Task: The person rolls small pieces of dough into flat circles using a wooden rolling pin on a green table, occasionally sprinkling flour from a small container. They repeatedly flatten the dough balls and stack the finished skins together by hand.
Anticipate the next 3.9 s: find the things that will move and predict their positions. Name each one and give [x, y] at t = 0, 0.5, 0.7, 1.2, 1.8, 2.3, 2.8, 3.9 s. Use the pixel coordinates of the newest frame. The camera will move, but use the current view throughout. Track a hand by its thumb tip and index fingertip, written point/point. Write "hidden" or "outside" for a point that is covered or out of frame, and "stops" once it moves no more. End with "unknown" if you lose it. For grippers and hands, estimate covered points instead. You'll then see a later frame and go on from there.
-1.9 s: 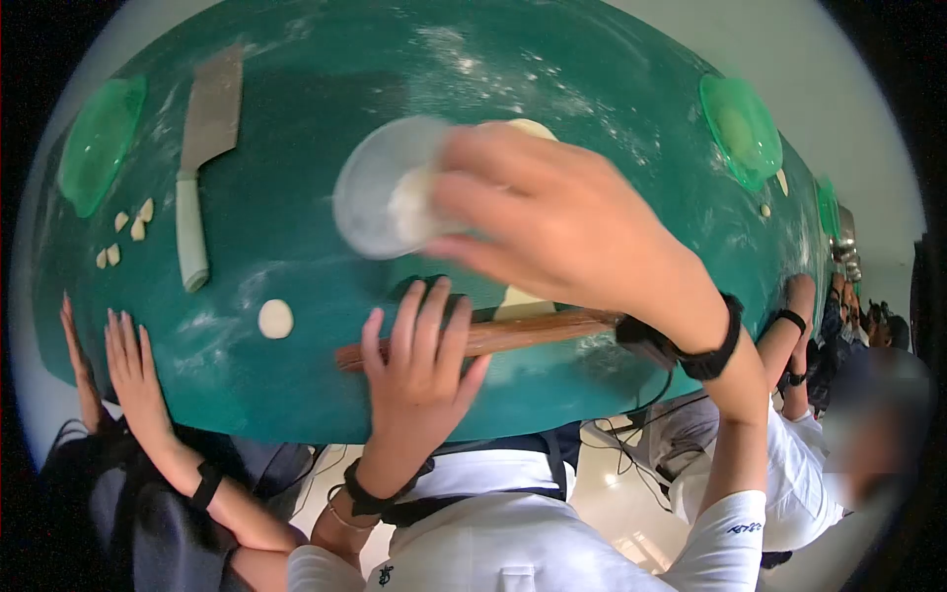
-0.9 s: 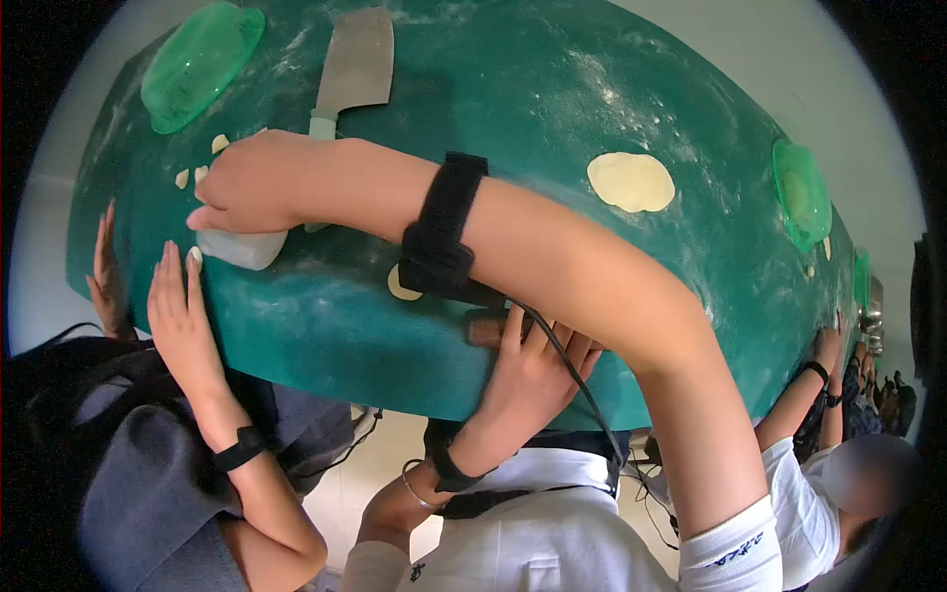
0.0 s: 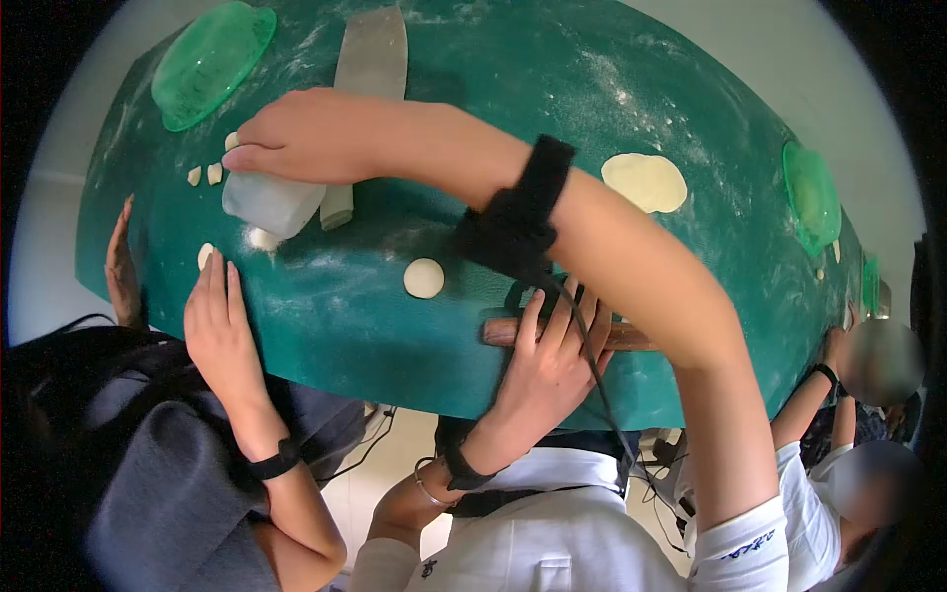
clear plastic flour cup: [274, 201] [587, 223] [736, 249] [792, 246] stops
wooden rolling pin: [574, 334] [602, 335] [622, 337] [623, 340] [630, 337] [639, 306] [627, 352] [616, 366]
left hand: [599, 354]/[602, 312] [599, 356]/[605, 304] [592, 355]/[603, 303] [588, 356]/[599, 321] [608, 355]/[623, 279] [613, 309]/[619, 231] [613, 391]/[616, 322] [654, 323]/[658, 308]
right hand: [227, 173]/[262, 165] [629, 284]/[652, 240] [738, 296]/[761, 281] [787, 271]/[799, 262] [671, 359]/[693, 301] [684, 286]/[697, 232] [666, 370]/[685, 333] [671, 378]/[680, 360]

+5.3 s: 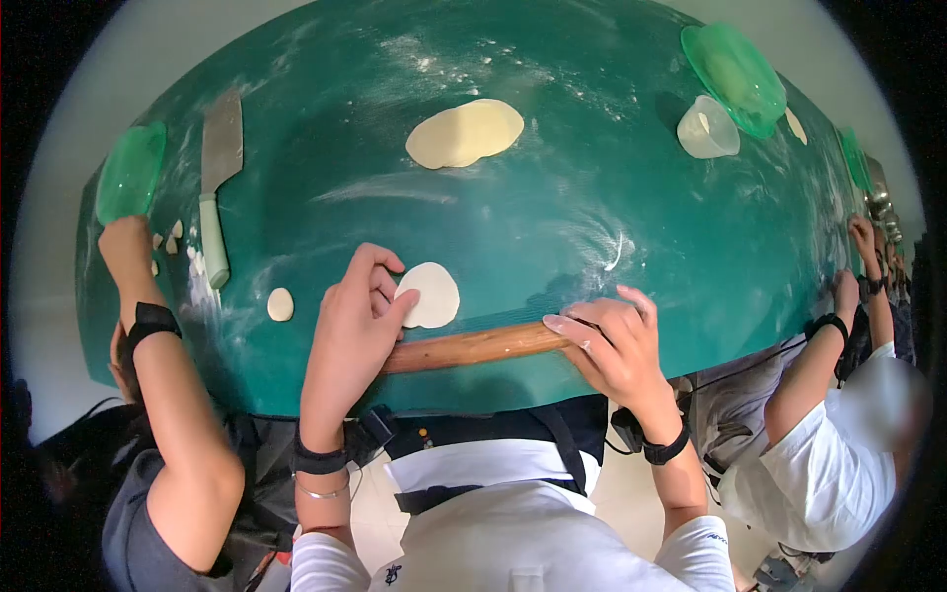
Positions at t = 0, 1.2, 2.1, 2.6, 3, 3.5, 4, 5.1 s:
wooden rolling pin: [473, 348] [444, 288] [446, 283] [445, 332] [451, 333] [451, 330] [451, 326] [563, 217]
thin round dough skin: [428, 295] [475, 290] [475, 290] [475, 290] [475, 290] [475, 290] [475, 290] [490, 293]
left hand: [412, 296]/[398, 276] [429, 322]/[375, 256] [417, 310]/[369, 245] [319, 308]/[291, 253] [237, 176]/[253, 152] [193, 278]/[234, 226] [275, 300]/[257, 260] [482, 307]/[488, 267]
right hand: [566, 340]/[549, 318] [499, 269]/[480, 189] [507, 274]/[492, 193] [551, 333]/[527, 302] [548, 337]/[525, 303] unknown

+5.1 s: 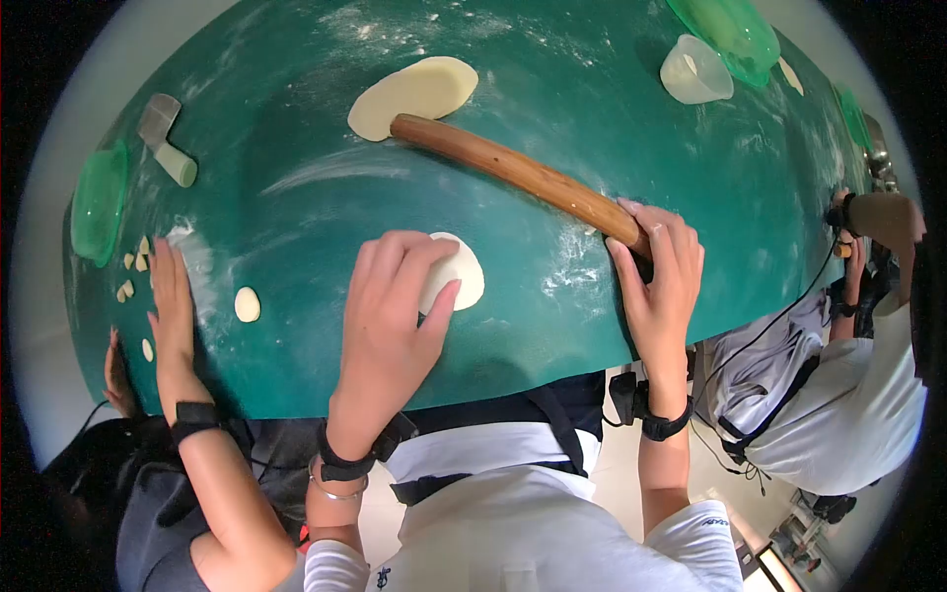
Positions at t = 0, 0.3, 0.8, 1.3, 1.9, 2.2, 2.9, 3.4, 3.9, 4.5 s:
wooden rolling pin: [533, 175] [532, 177] [554, 169] [625, 120] [607, 122] [595, 118] [586, 129] stops
thin round dough skin: [451, 272] [447, 276] [466, 294] [567, 230] [546, 163] [443, 194] [433, 249] [427, 260] [341, 174] [526, 256]
left hand: [446, 288]/[446, 243] [428, 274]/[422, 245] [442, 316]/[450, 294] [586, 316]/[606, 252] [566, 255]/[569, 165] [464, 266]/[462, 195] [423, 241]/[405, 219] [408, 245]/[397, 236] [368, 218]/[337, 149] [550, 346]/[557, 237]
right hand: [613, 244]/[627, 206] [612, 245]/[626, 207] [623, 239]/[638, 202] [661, 224]/[685, 199] [654, 224]/[678, 194] [652, 222]/[674, 192] [649, 226]/[670, 196] stops

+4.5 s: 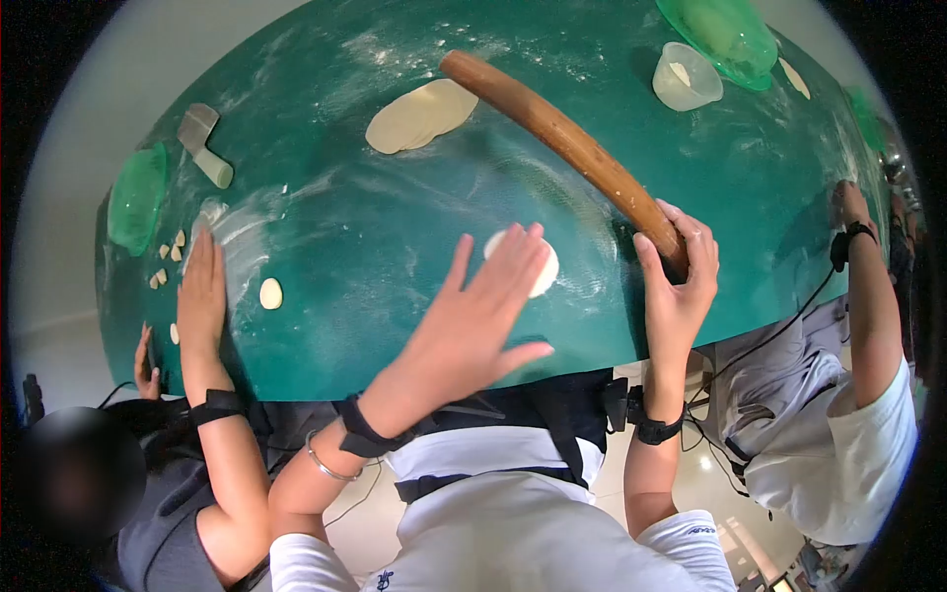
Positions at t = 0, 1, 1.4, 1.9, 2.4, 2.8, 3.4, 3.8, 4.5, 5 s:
wooden rolling pin: [577, 148] [605, 122] [577, 144] [567, 159] [554, 162] [557, 161] [559, 165] [559, 170] [499, 223] [435, 320]
thin round dough skin: [522, 263] [538, 173] [437, 238] [439, 263] [421, 263] [369, 137] stops
small dough disc: [271, 293] [271, 293] [271, 293] [271, 293] [271, 293] [271, 293] [271, 293] [271, 293] [271, 293] [504, 263]
left hand: [543, 349]/[548, 246] [582, 239]/[586, 165] [440, 242]/[431, 180] [435, 257]/[419, 226] [413, 258]/[395, 240] [353, 137]/[353, 119] [305, 288]/[282, 241] [400, 299]/[377, 242] [476, 332]/[439, 263] [412, 339]/[411, 293]
right hand: [638, 238]/[660, 209] [657, 242]/[690, 213] [646, 243]/[681, 214] [639, 245]/[671, 217] [637, 246]/[664, 219] [639, 243]/[666, 216] [634, 241]/[657, 211] [630, 246]/[653, 218] [578, 275]/[593, 237] [487, 303]/[455, 257]

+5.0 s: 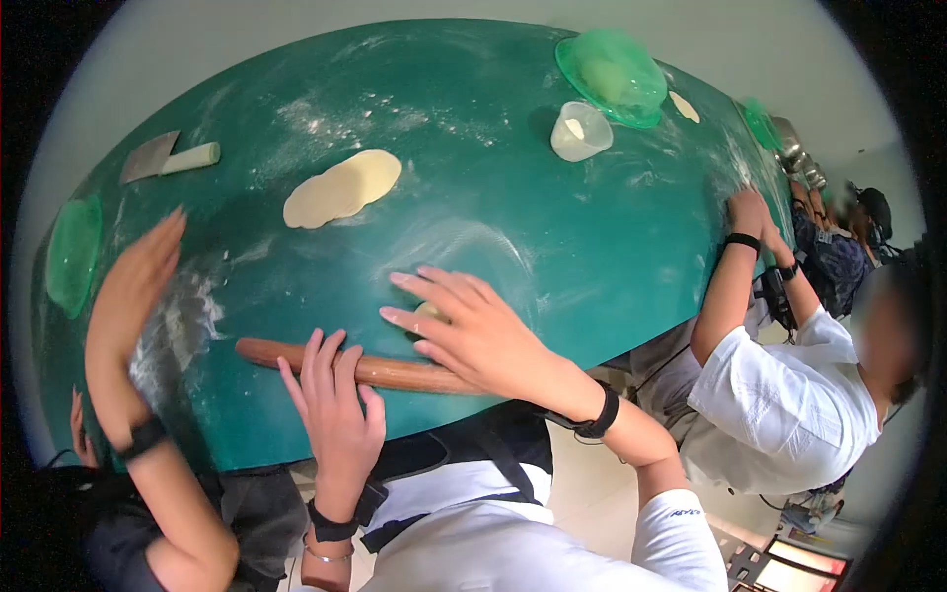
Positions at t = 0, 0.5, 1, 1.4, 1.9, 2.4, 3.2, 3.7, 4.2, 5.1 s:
wooden rolling pin: [377, 371] [373, 370] [369, 371] [356, 357] [364, 336] [374, 291] [375, 296] [376, 307] [369, 325] [374, 353]
small dough disc: [431, 315] [550, 259] [630, 223] [670, 205] stops
left hand: [358, 391]/[354, 349] [360, 391]/[355, 348] [363, 391]/[355, 347] [369, 381]/[363, 338] [390, 348]/[373, 300] [226, 328]/[177, 294] [331, 232]/[308, 178] [318, 262]/[294, 211] [314, 261]/[312, 207] [299, 281]/[310, 229]
right hand: [422, 351]/[391, 314] [611, 245]/[618, 204] [642, 220]/[660, 182] [426, 402]/[394, 342] [426, 332]/[425, 277] [448, 312]/[461, 276] [456, 312]/[468, 282] [441, 330]/[451, 288] [440, 336]/[444, 292] [440, 346]/[451, 308]

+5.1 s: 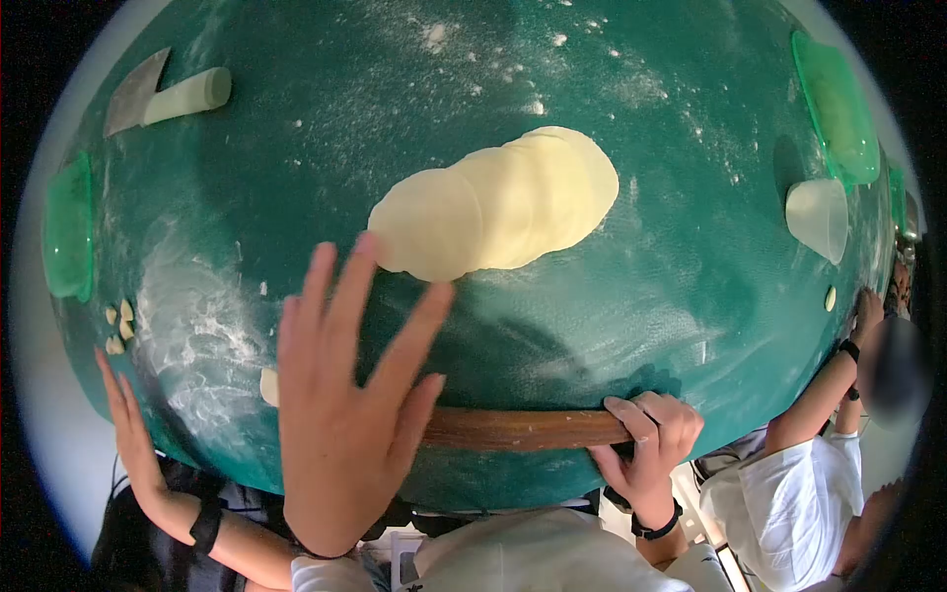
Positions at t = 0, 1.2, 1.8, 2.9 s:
wooden rolling pin: [496, 429] [538, 451] [521, 433] [537, 475]
small dough disc: [271, 386] [271, 386] [271, 386] [565, 436]
left hand: [409, 378]/[429, 285] [481, 504]/[423, 488] [502, 431]/[438, 360] [541, 457]/[547, 426]
right hand: [579, 441]/[608, 403] [605, 459]/[632, 436] [589, 413]/[622, 347] [607, 463]/[600, 468]

